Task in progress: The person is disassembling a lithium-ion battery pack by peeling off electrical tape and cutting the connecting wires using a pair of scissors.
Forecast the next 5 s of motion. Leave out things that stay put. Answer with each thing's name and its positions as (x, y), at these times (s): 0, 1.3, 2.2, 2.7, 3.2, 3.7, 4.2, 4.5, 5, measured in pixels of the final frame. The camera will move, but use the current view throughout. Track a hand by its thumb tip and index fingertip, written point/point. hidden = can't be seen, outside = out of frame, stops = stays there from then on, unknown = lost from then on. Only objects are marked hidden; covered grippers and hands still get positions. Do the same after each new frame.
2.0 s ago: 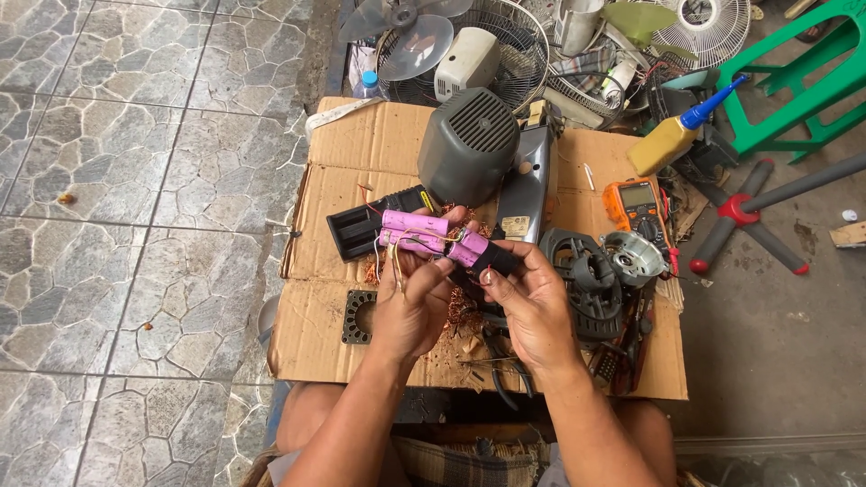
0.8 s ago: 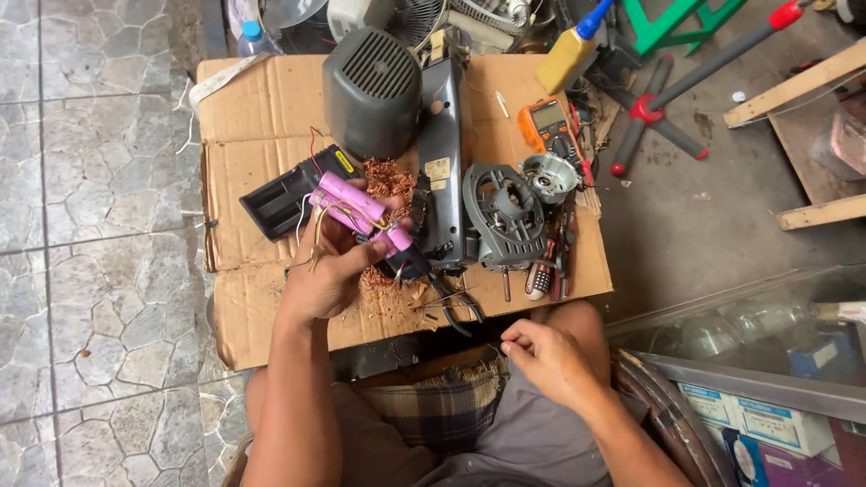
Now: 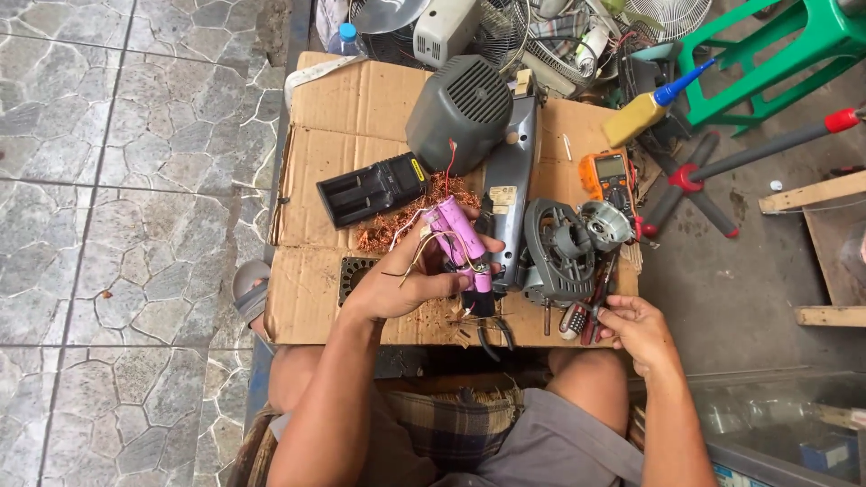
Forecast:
pink battery pack with black tape: (465, 257) (484, 297) (490, 308) (492, 310) (491, 310) (488, 287) (494, 283) (493, 282) (498, 271)
black-handled scissors: (598, 308) (596, 353) (572, 343) (569, 342) (567, 339) (631, 302) (617, 299) stops
left hand: (466, 290)/(475, 218) (463, 329)/(507, 261) (466, 337)/(515, 269) (471, 338)/(510, 273) (473, 341)/(513, 275) (476, 317)/(505, 240) (483, 320)/(505, 239) (484, 315)/(504, 235) (494, 303)/(503, 220)
right hand: (601, 314)/(611, 303) (629, 387)/(592, 359) (606, 375)/(572, 354) (589, 383)/(574, 355) (585, 377)/(573, 356) (637, 341)/(631, 316) (611, 312)/(628, 309) (612, 313)/(618, 310) (487, 356)/(502, 318)

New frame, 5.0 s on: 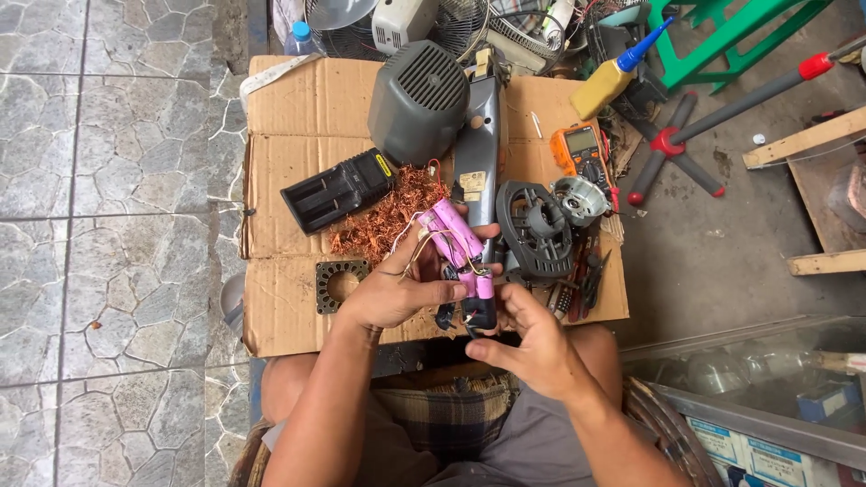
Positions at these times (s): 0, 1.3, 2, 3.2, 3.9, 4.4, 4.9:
pink battery pack with black tape: (465, 264) (458, 259) (448, 252) (448, 256) (457, 267) stops
black-handled scissors: (593, 277) (593, 277) (593, 277) (601, 288) (563, 330) (543, 310) (540, 311)
left hand: (462, 298)/(464, 212) (433, 252)/(452, 200) (416, 246)/(446, 195) (420, 254)/(450, 203) (430, 260)/(464, 210) (436, 265)/(473, 223) (435, 267)/(473, 225)
right hand: (464, 352)/(477, 311) (457, 315)/(469, 304) (534, 293)/(528, 281) (601, 299)/(610, 290) (594, 354)/(566, 327) (583, 331)/(549, 308) (579, 331)/(546, 309)

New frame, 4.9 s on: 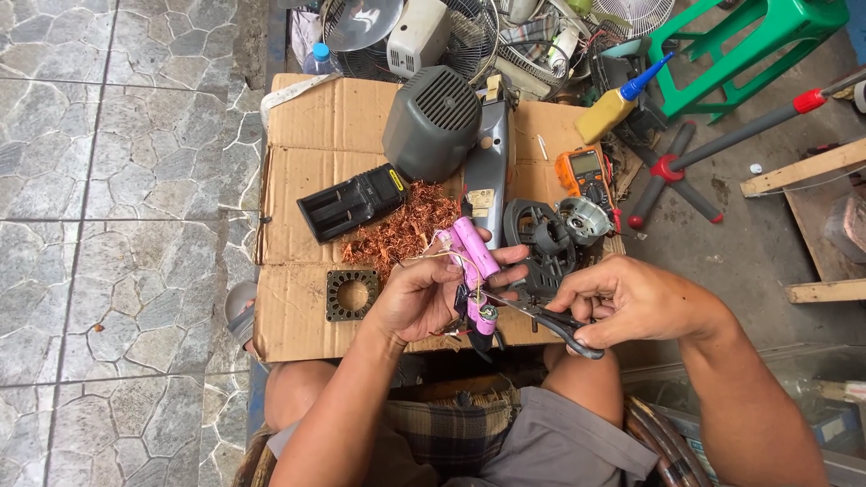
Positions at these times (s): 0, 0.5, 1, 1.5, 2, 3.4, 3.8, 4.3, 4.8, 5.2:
pink battery pack with black tape: (475, 280) (474, 279) (462, 269) (465, 266) (468, 263) (474, 291) (471, 313) (410, 301) (345, 269) (383, 264)
pink battery cell with red wire: hidden hidden hidden hidden hidden (467, 242) (483, 242) (419, 131) (351, 187) (347, 196)
pink battery cell with white wire: hidden hidden hidden hidden hidden hidden (465, 271) (399, 259) (318, 233) (345, 232)
black-handled scissors: (549, 321) (552, 318) (613, 302) (611, 306) (606, 314) stops
left hand: (451, 275)/(487, 236) (449, 272)/(482, 226) (435, 262)/(465, 219) (442, 259)/(464, 214) (441, 256)/(448, 208) (468, 291)/(470, 244) (467, 304)/(476, 263) (401, 293)/(418, 243) (326, 259)/(330, 211) (368, 257)/(356, 211)
right hand: (587, 341)/(555, 320) (588, 337)/(559, 321) (613, 321)/(615, 307) (565, 309)/(561, 296) (466, 316)/(468, 291) (475, 233)/(473, 232) (477, 228)/(474, 221) (418, 116)/(423, 89) (347, 191)/(358, 179) (404, 299)/(396, 276)

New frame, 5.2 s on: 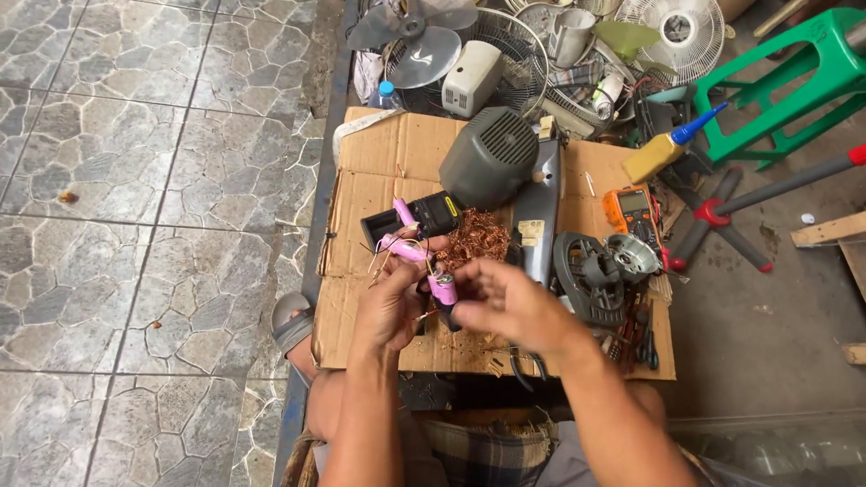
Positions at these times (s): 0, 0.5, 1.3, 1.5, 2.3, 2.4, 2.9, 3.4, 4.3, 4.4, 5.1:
pink battery pack with black tape: (436, 280) (478, 290) (525, 284) (517, 277) (545, 208) (531, 198) (404, 208) (429, 225) (559, 330) (567, 331) (560, 346)
pink battery cell with white wire: (403, 249) (446, 264) (453, 269) (469, 278) (505, 217) (490, 210) (391, 214) (387, 233) stops
strip of black electrical tape: hidden hidden (442, 329) (452, 334) (421, 289) (435, 306) hidden hidden hidden (464, 279) (454, 285)
left hand: (424, 272)/(414, 231) (466, 296)/(450, 236) (467, 298)/(459, 238) (482, 313)/(477, 247) (425, 296)/(418, 253) (441, 313)/(442, 287) (463, 345)/(468, 337) (458, 327)/(461, 320) (474, 288)/(474, 268) (474, 283)/(467, 260) (552, 340)/(541, 328)
right hand: (457, 313)/(447, 292) (489, 319)/(485, 305) (524, 297)/(513, 276) (491, 296)/(501, 274) (503, 231)/(523, 213) (486, 224)/(509, 205) (389, 230)/(403, 212) (401, 246)/(425, 231) (568, 338)/(561, 316) (575, 339)/(566, 318) (593, 379)/(590, 343)

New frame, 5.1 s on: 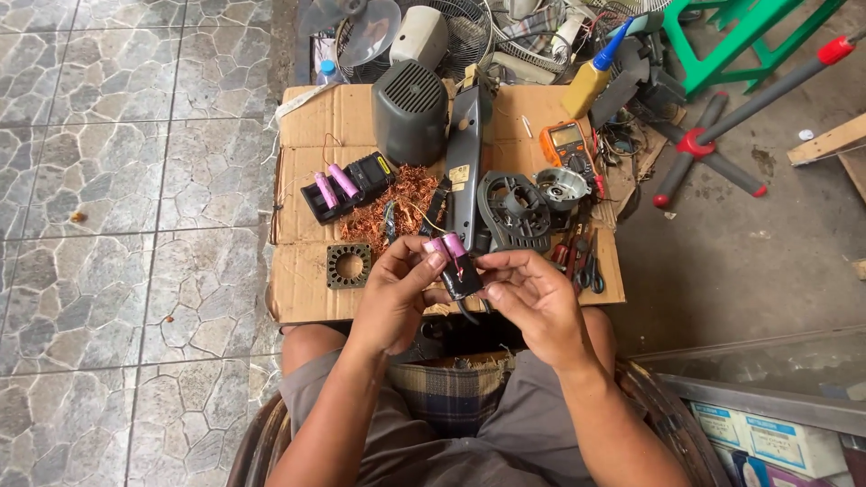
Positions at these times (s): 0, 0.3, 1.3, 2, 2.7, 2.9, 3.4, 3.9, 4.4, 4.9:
left hand: (439, 256)/(437, 250) (436, 259)/(442, 257) (450, 289)/(455, 246) (439, 286)/(449, 238) (445, 288)/(453, 243) (444, 284)/(452, 247) (448, 280)/(444, 243) (450, 281)/(446, 264) (444, 275)/(451, 261) (441, 273)/(449, 259)
right hand: (486, 290)/(486, 261) (463, 309)/(478, 275) (474, 306)/(482, 296) (472, 312)/(471, 314) (462, 307)/(478, 276) (470, 304)/(483, 276) (469, 307)/(477, 276) (478, 303)/(474, 282) (500, 289)/(491, 271) (486, 298)/(490, 274)

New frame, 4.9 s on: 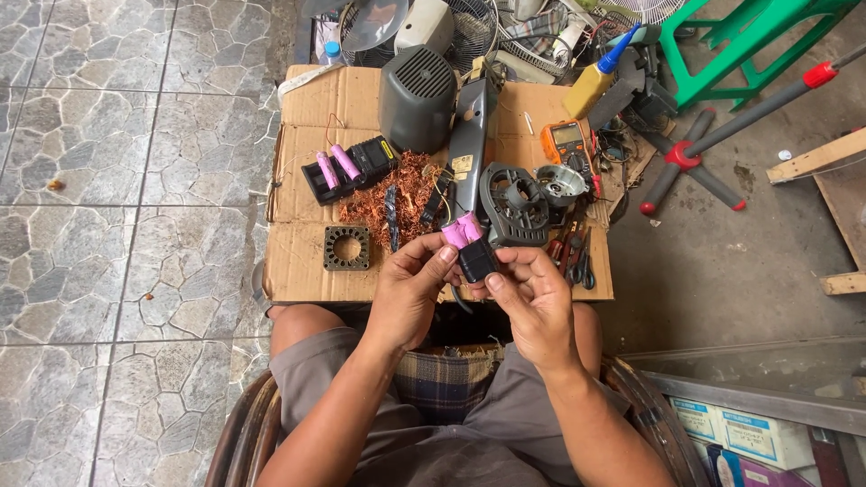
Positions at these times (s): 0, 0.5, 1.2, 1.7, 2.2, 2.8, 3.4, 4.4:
pink battery pack with black tape: (470, 246) (460, 246) (450, 222) (441, 170) (428, 170) stops
left hand: (453, 251)/(459, 240) (452, 257)/(459, 225) (457, 238)/(447, 201) (447, 188)/(438, 160) (429, 181)/(427, 165) (424, 186)/(415, 167) (434, 193)/(424, 163) (425, 189)/(423, 167)
right hand: (495, 278)/(498, 256) (474, 284)/(488, 272) (473, 243)/(469, 243) (457, 187)/(453, 189) (452, 182)/(443, 180) (448, 186)/(442, 178) (449, 189)/(447, 184) (458, 188)/(448, 188)

